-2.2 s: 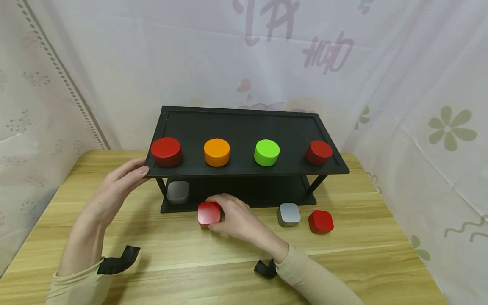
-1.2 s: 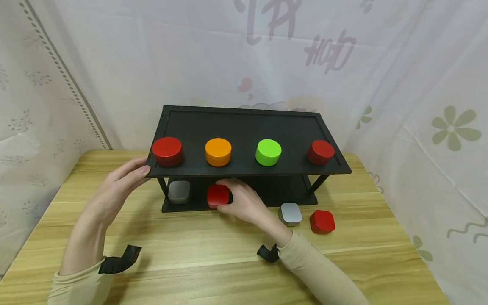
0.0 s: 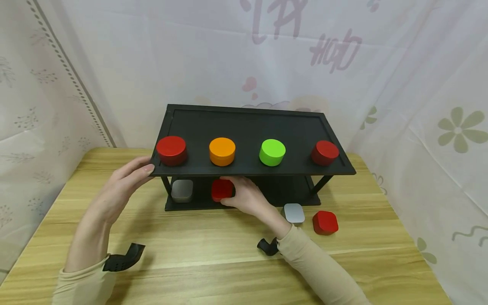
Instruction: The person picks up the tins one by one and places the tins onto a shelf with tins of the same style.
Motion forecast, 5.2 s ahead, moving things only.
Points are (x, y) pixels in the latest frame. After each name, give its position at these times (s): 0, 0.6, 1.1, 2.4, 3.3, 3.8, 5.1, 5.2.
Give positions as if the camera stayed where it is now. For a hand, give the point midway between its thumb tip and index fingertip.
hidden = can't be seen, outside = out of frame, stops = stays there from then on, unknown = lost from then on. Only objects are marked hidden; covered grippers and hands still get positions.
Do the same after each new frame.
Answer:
right hand: (214, 190) (215, 190) (215, 190) (215, 189) (228, 189) (237, 191) (274, 194) (275, 195)

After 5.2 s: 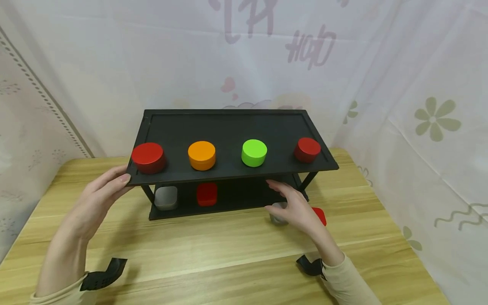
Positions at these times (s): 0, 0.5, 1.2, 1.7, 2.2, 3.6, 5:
silver square tin: (278, 213) (278, 213) (278, 213) (281, 214) (281, 213) (276, 204) (262, 192)
right hand: (261, 196) (266, 201) (272, 211) (274, 216) (274, 216) (269, 206) (256, 192)

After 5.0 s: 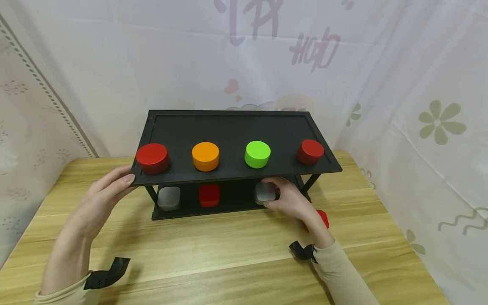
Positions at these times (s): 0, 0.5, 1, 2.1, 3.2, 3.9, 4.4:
silver square tin: (265, 193) (260, 190) (255, 191) stops
right hand: (258, 194) (252, 191) (248, 192) (245, 192) (249, 191) (257, 190) (265, 190)

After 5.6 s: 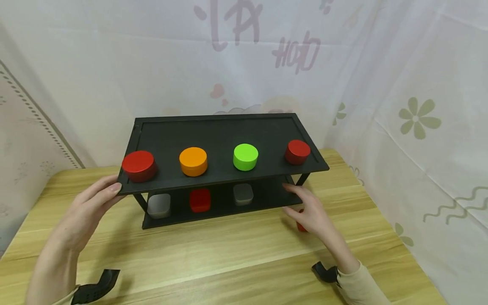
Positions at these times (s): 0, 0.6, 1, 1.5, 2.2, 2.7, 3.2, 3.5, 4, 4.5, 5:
red square tin: (304, 223) (304, 223) (304, 223) (304, 223) (304, 223) (307, 221) (306, 220) (305, 217) (302, 212) (298, 205) (290, 197)
right hand: (277, 198) (285, 204) (291, 209) (296, 213) (296, 218) (299, 219) (299, 218) (298, 215) (295, 210) (290, 203) (283, 196)

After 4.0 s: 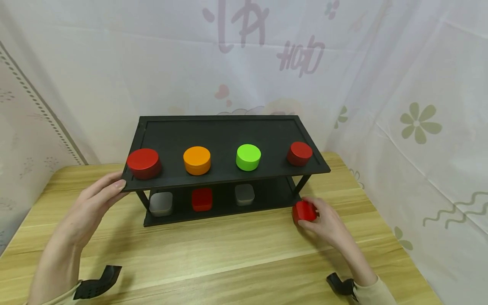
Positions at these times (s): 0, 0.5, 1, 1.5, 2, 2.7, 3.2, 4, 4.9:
red square tin: (304, 212) (301, 206) (293, 198) (288, 193) (286, 192) stops
right hand: (295, 211) (291, 204) (284, 197) (279, 193) (277, 191) stops

